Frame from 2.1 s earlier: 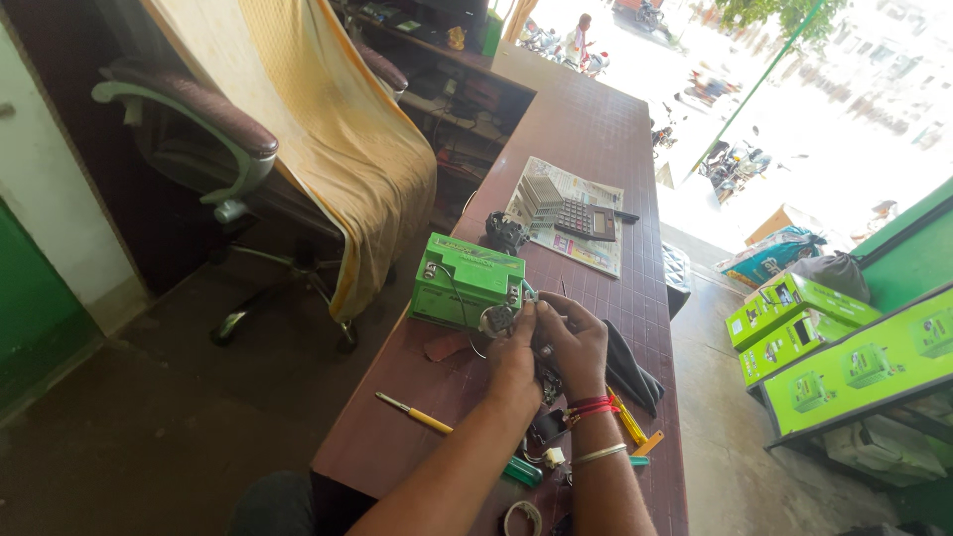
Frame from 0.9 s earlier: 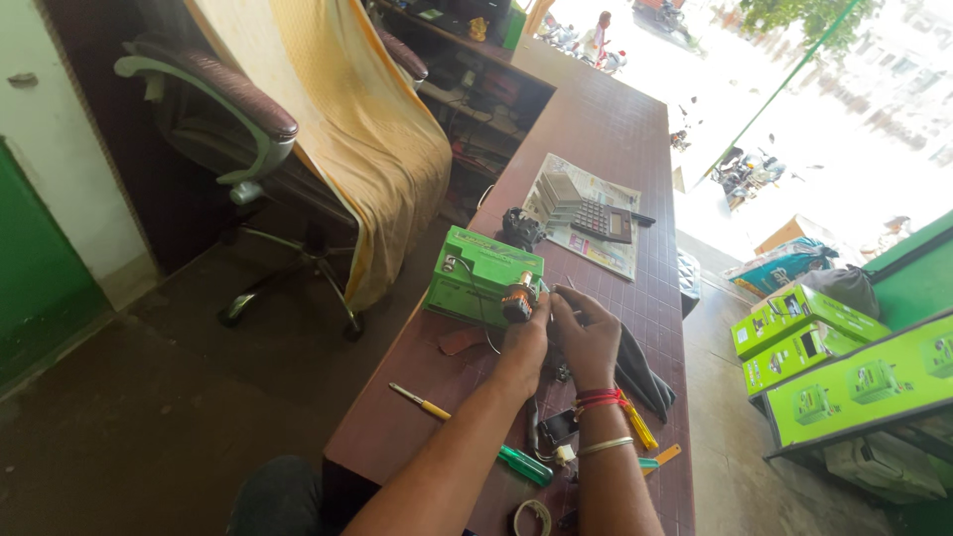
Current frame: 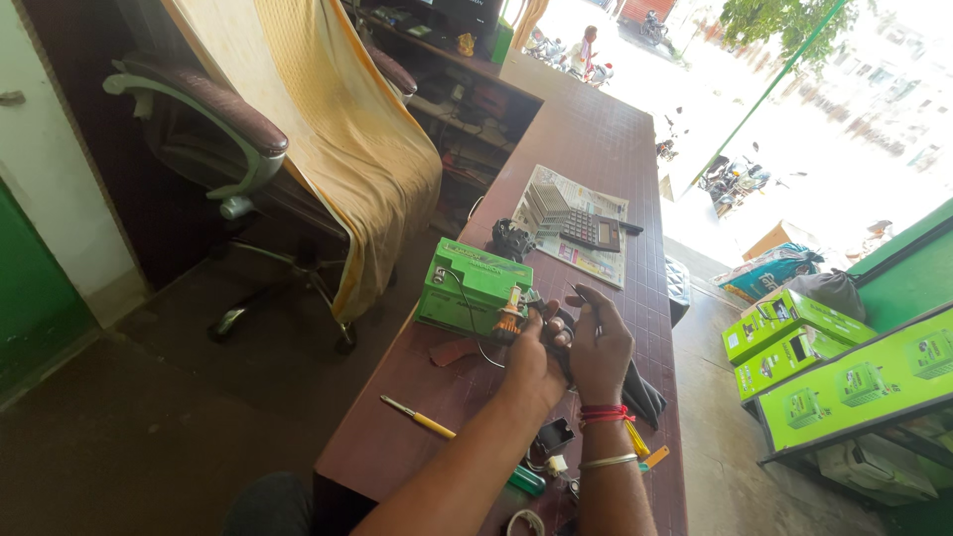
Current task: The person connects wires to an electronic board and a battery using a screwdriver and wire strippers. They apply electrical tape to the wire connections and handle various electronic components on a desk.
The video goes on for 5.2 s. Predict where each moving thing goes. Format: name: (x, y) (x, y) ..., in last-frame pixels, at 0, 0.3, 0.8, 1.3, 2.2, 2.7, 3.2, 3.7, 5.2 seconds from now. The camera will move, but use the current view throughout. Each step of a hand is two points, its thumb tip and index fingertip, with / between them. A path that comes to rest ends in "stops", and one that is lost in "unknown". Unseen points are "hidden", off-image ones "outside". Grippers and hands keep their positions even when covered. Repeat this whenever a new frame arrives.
LED headlight bulb with orange fins: (511, 313) (507, 310) (503, 315) (507, 320) (544, 315) (565, 312) (560, 323) stops
black plug with metal prongs: hidden hidden hidden hidden hidden (536, 237) (570, 260) (558, 272) (539, 293)
thin black wire: (485, 354) (485, 354) (485, 354) (485, 354) (485, 354) (485, 354) (485, 354) (544, 390) (534, 333)
left hand: (531, 311)/(555, 306) (529, 309)/(551, 305) (527, 311)/(548, 309) (529, 319)/(549, 312) (520, 315)/(530, 316) (531, 252)/(536, 228) (563, 271)/(570, 241) (548, 281)/(560, 254) (544, 292)/(519, 295)
right hand: (589, 307)/(581, 287) (604, 309)/(597, 286) (583, 307)/(566, 297) (573, 301)/(560, 296) (585, 303)/(580, 290) (589, 311)/(590, 310) (639, 290)/(634, 283) (622, 296)/(618, 287) (591, 301)/(581, 291)

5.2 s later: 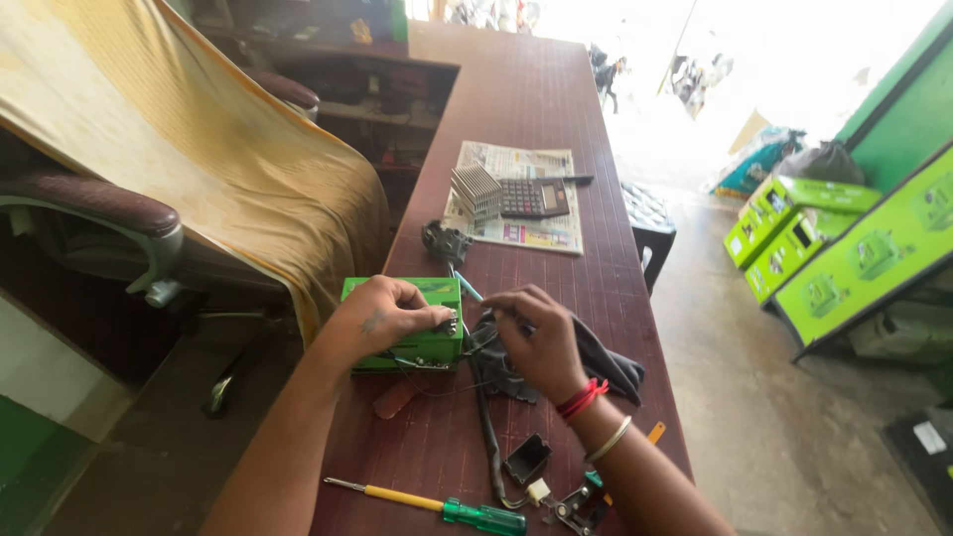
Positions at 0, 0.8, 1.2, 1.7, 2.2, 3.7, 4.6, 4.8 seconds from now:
LED headlight bulb with orange fins: (511, 320) (511, 320) (511, 320) hidden hidden (496, 321) (525, 320) (535, 305)
thin black wire: (479, 344) (474, 355) (461, 404) (470, 399) (470, 395) hidden hidden hidden
left hand: (446, 319)/(427, 326) (443, 325)/(425, 328) (452, 329)/(433, 322) (448, 330)/(426, 325) (443, 326)/(424, 331) (450, 322)/(427, 329) (457, 337)/(429, 347) (458, 334)/(431, 344)
right hand: (501, 313)/(487, 305) (484, 333)/(468, 324) (496, 338)/(484, 329) (484, 338)/(471, 329) (503, 317)/(488, 302) (493, 355)/(485, 313) (519, 328)/(533, 303) (529, 321)/(534, 291)

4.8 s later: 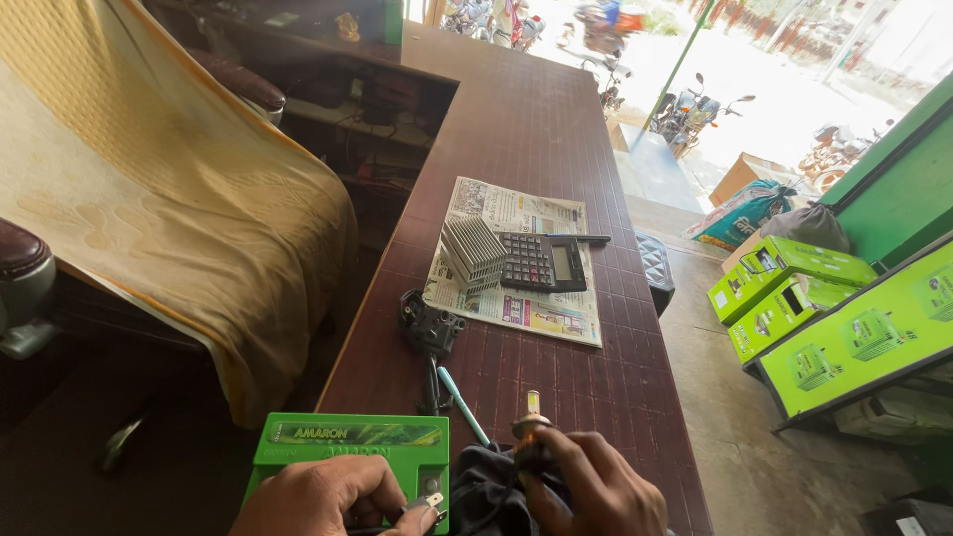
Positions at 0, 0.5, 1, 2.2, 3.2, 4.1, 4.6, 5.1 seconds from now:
LED headlight bulb with orange fins: (532, 435) (470, 479) (471, 480) (526, 511) (566, 485) (465, 493) (456, 488) (476, 492)
black plug with metal prongs: (427, 506) (428, 510) (421, 516) (403, 515) (411, 517) (415, 516) (413, 510) (413, 519)
left hand: (426, 519)/(384, 524) (424, 526)/(387, 522) (416, 533)/(378, 526) (390, 530)/outside (406, 531)/outside (413, 535)/(372, 532) (409, 529)/(365, 531) outside
right hand: (526, 477)/(535, 431) (488, 535)/(469, 490) (500, 520)/(488, 474) (548, 498)/(534, 455) (566, 529)/(567, 465) outside/(465, 505) outside/(443, 499) outside/(492, 508)

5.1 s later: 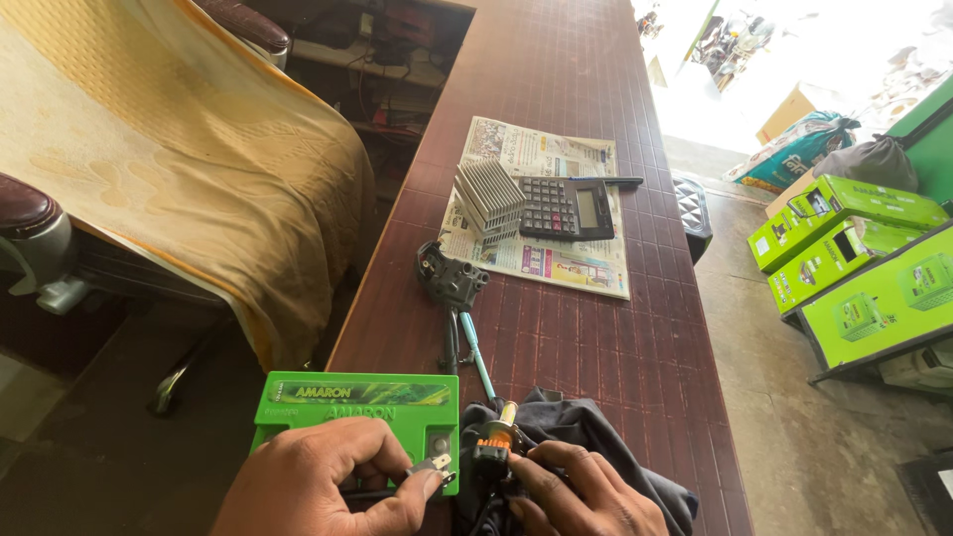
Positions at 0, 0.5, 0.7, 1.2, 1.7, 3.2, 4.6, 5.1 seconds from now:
black plug with metal prongs: (432, 469) (411, 473) (407, 473) (411, 475) (402, 465) (425, 458) (405, 459) (404, 464)
thin black wire: hidden hidden hidden hidden hidden (477, 445) (464, 464) (468, 466)
left hand: (427, 486)/(386, 485) (401, 481)/(373, 483) (394, 478)/(369, 483) (409, 473)/(382, 480) (393, 473)/(365, 476) (421, 469)/(385, 473) (394, 464)/(364, 468) (379, 462)/(355, 466)
right hand: (518, 505)/(513, 456) (515, 492)/(520, 444) (513, 486)/(509, 421) (490, 480)/(506, 426) (551, 468)/(556, 445) (504, 460)/(498, 440) (485, 476)/(484, 455) (495, 477)/(491, 455)

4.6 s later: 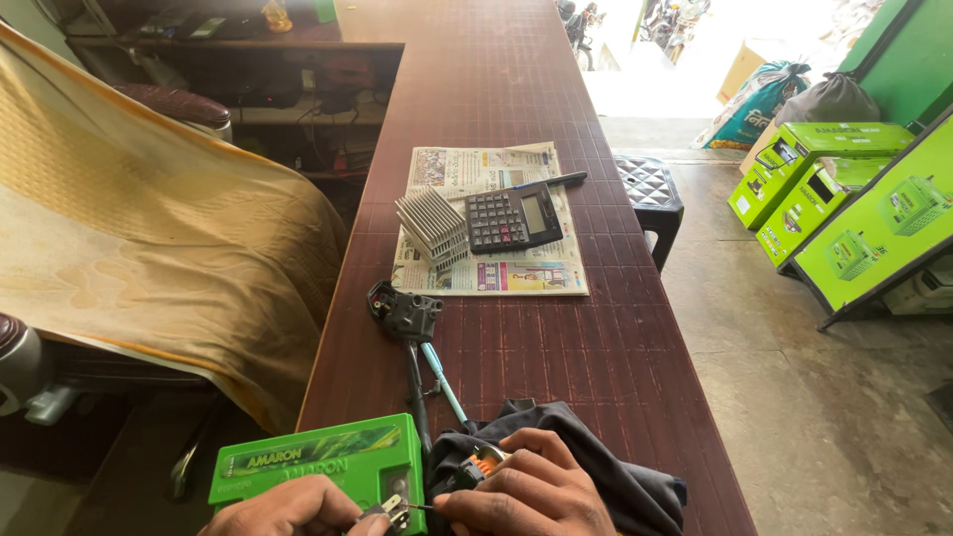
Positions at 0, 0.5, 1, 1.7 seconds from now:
thin black wire: (427, 508) (431, 509) (425, 510) (448, 501)
right hand: (449, 516)/(443, 495) (458, 514)/(449, 494) (449, 522)/(445, 497) (469, 517)/(477, 506)

